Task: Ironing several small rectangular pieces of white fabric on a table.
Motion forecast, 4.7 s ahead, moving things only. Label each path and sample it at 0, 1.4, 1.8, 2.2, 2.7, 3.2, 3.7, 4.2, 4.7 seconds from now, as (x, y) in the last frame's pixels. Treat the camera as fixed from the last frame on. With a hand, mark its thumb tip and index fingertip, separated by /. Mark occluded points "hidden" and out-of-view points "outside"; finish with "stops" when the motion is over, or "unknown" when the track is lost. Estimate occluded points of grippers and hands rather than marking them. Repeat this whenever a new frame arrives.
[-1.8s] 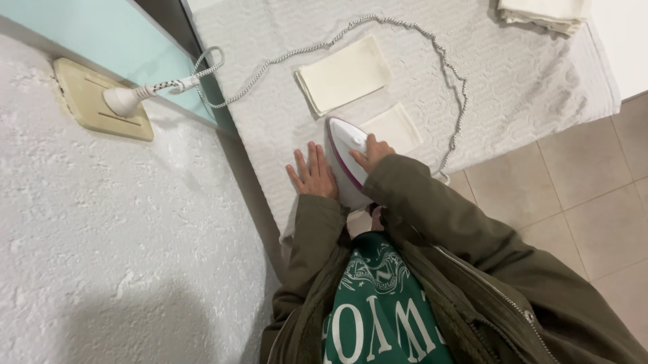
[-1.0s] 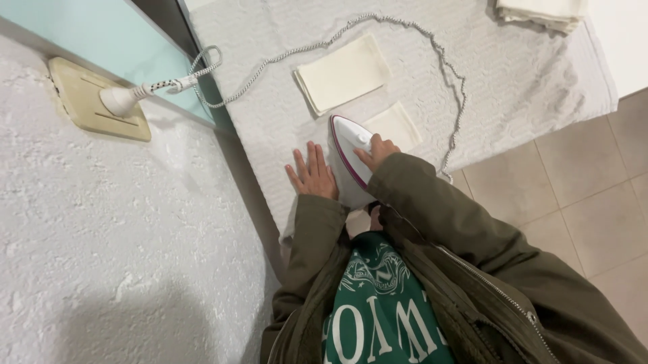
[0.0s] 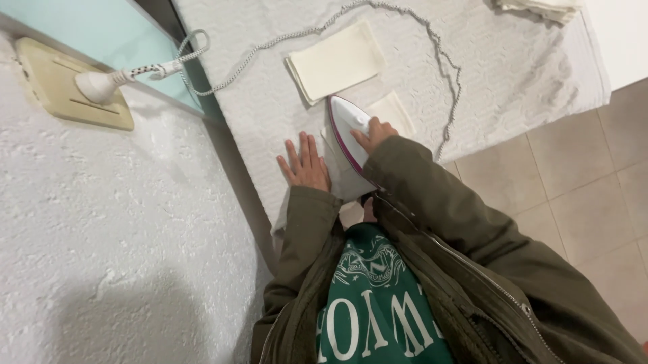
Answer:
white and magenta clothes iron: (353, 131) (361, 129) (364, 129) (365, 125) (368, 124) (371, 129) (374, 128) (376, 124) (378, 121)
left hand: (321, 159)/(310, 136) (338, 155)/(327, 131) (338, 156)/(328, 130) (338, 155)/(329, 130) (339, 156)/(329, 131) (349, 146)/(341, 122) (350, 146)/(344, 121) stops
right hand: (354, 134)/(374, 132) (361, 128)/(381, 127) (364, 127)/(383, 125) (366, 126)/(385, 127) (368, 124)/(386, 126) (368, 126)/(388, 125) (372, 123)/(391, 123) (376, 121)/(395, 121) (378, 120)/(396, 123)

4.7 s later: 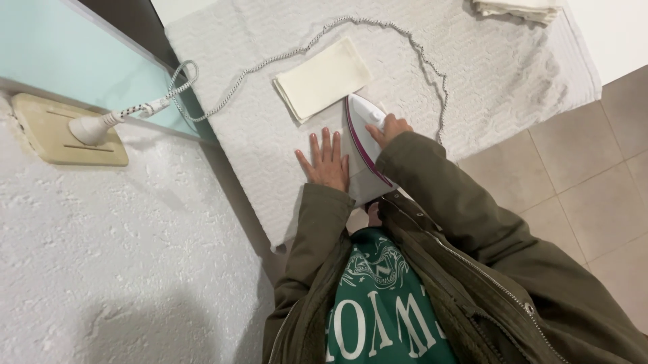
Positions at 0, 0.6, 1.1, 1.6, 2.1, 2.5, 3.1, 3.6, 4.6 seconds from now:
white and magenta clothes iron: (369, 130) (370, 132) (373, 128) (377, 124) (381, 126) (386, 125) (391, 125) (393, 126) (366, 136)
left hand: (346, 158)/(336, 134) (346, 157)/(335, 133) (346, 157)/(335, 134) (344, 156)/(334, 133) (344, 156)/(334, 133) (345, 156)/(334, 133) (344, 155)/(333, 132) (344, 155)/(333, 131) (295, 188)/(280, 171)
right hand: (369, 130)/(387, 131) (371, 129)/(391, 128) (373, 126)/(392, 127) (375, 123)/(394, 126) (379, 121)/(399, 122) (386, 120)/(405, 122) (390, 120)/(410, 123) (394, 120)/(413, 123) (365, 132)/(381, 130)

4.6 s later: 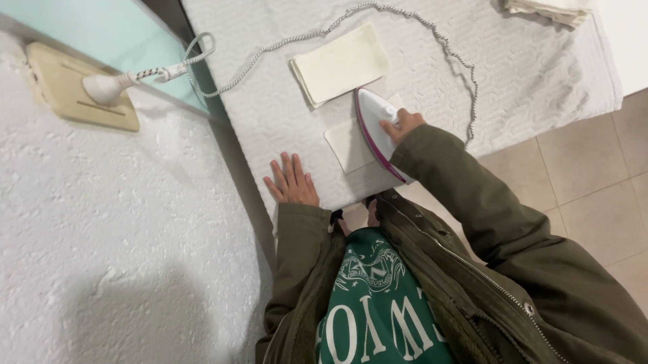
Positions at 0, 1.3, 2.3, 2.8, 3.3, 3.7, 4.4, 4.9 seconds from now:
white and magenta clothes iron: (381, 127) (349, 146) (400, 124) (407, 122) (444, 86) (455, 91) (444, 96) (399, 131)
small rectangular white fabric piece: (370, 134) (370, 134) (370, 134) (370, 134) (365, 138) (355, 122) (358, 139) (358, 139)
left hand: (307, 173)/(293, 155) (318, 177)/(303, 154) (374, 134)/(369, 109) (374, 135)/(369, 109) (334, 142)/(324, 134) (325, 135)/(325, 130) (309, 162)/(313, 151) (321, 161)/(313, 139)
right hand: (381, 122)/(397, 123) (349, 143)/(367, 137) (401, 116)/(419, 117) (410, 115)/(427, 118) (425, 95)/(434, 69) (389, 107)/(385, 100) (451, 94)/(470, 79) (397, 128)/(415, 128)

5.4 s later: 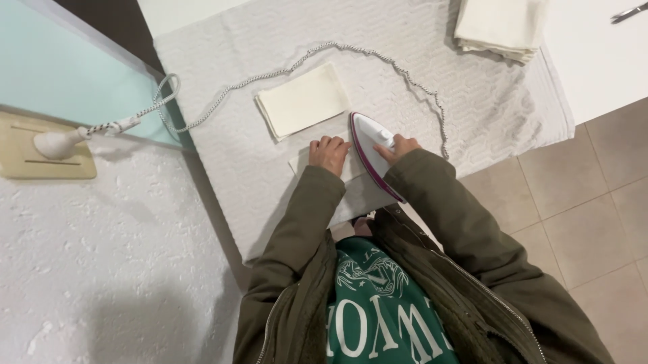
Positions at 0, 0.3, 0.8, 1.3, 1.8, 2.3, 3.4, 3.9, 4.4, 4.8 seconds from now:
white and magenta clothes iron: (376, 149) (375, 148) (374, 142) (374, 141) (374, 144) (379, 150) (366, 161) (330, 159) (314, 162) (310, 171)
left hand: (346, 151)/(350, 144) (346, 147)/(350, 145) (354, 167)/(354, 165) (351, 170)/(350, 168) (308, 249)/(305, 249) (328, 208)/(336, 194) outside/(311, 338) (262, 218)/(241, 205) (261, 221)/(244, 206) (258, 224)/(243, 209)
right hand: (375, 148)/(394, 145) (373, 150)/(393, 147) (375, 147)/(394, 146) (373, 146)/(393, 145) (374, 146)/(393, 146) (376, 150)/(395, 150) (368, 173)/(375, 145) (332, 177)/(337, 150) (327, 171)/(313, 166) (310, 188)/(316, 159)

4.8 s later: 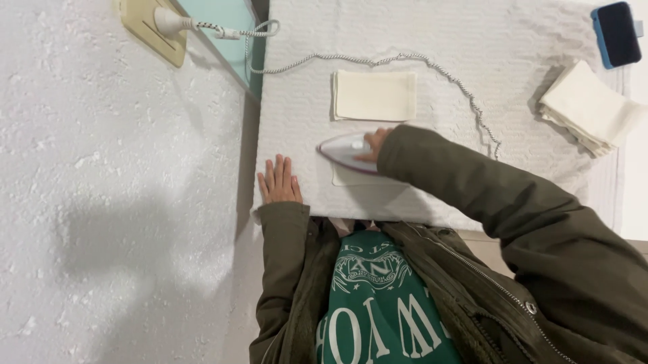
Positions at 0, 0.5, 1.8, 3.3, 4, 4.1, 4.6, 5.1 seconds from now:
white and magenta clothes iron: (356, 153) (355, 175) (354, 165) (435, 157) (438, 156) (438, 155) (439, 154) (405, 153)
left hand: (293, 177)/(287, 159) (291, 181)/(287, 158) (296, 187)/(292, 169) (365, 148)/(366, 124) (369, 151)/(368, 126) (368, 151)/(367, 125) (369, 150)/(368, 124) (329, 134)/(338, 118)
right hand: (354, 164)/(368, 144) (355, 186)/(370, 169) (352, 173)/(368, 154) (439, 154)/(452, 164) (443, 150)/(454, 164) (443, 148)/(455, 162) (444, 149)/(454, 162) (406, 155)/(416, 163)

